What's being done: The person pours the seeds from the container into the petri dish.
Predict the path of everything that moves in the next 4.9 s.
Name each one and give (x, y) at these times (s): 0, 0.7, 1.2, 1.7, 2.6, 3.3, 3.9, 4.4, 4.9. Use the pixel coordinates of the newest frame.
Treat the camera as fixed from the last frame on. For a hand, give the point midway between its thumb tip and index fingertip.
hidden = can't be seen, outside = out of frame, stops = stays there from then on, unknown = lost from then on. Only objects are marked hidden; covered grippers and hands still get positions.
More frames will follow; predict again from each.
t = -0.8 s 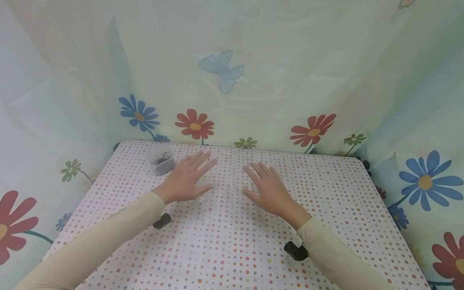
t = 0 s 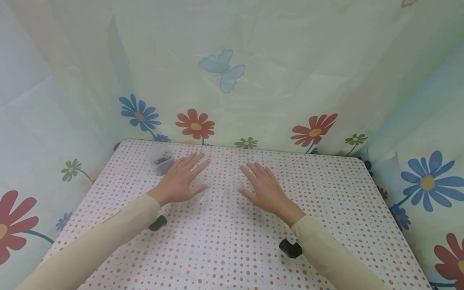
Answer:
left hand: (218, 173) (212, 173) (208, 172) (202, 171) (197, 170) (192, 169) (185, 166) (180, 162) (176, 158)
right hand: (250, 178) (246, 177) (243, 176) (238, 176) (233, 175) (231, 176) (228, 173) stops

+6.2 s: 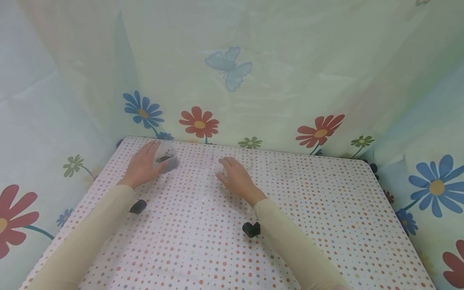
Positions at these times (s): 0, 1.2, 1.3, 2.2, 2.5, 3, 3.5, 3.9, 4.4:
right hand: (228, 167) (227, 165) (227, 165) (224, 163) (221, 163) stops

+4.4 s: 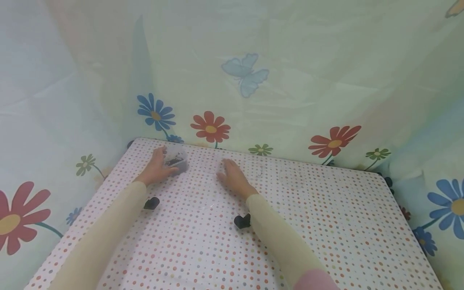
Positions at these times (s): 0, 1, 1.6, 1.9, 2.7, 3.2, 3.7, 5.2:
small clear plastic seed container: (175, 159) hidden (175, 159) (176, 159) (182, 154) (185, 154) (190, 153) (202, 152)

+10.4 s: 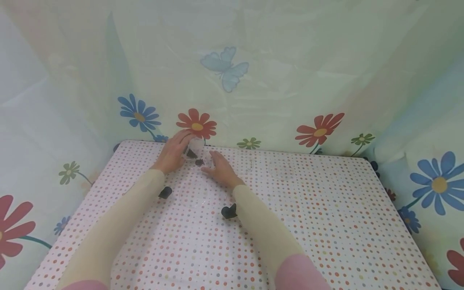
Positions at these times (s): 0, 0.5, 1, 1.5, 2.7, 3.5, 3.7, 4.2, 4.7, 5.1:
small clear plastic seed container: (195, 148) (195, 148) (196, 148) (199, 148) (207, 149) (213, 148) (214, 149) (219, 149) (223, 149) (226, 149)
left hand: (199, 145) (200, 144) (203, 145) (206, 144) (215, 144) (220, 145) (222, 145) (226, 145) (231, 146) (233, 146)
right hand: (216, 159) (218, 158) (223, 157) (235, 156) (252, 159) unknown

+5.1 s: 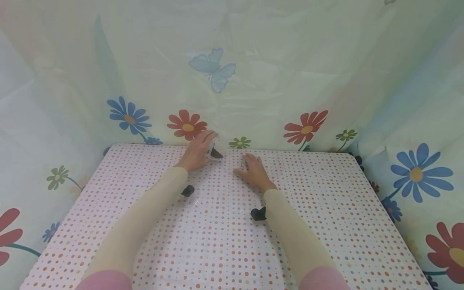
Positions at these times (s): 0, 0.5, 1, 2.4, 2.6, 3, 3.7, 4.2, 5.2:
small clear plastic seed container: (217, 149) (220, 150) (222, 151) (227, 152) (228, 152) (229, 152) (230, 152) stops
left hand: (224, 145) (228, 146) (230, 147) (235, 148) (236, 149) (238, 149) (241, 150) stops

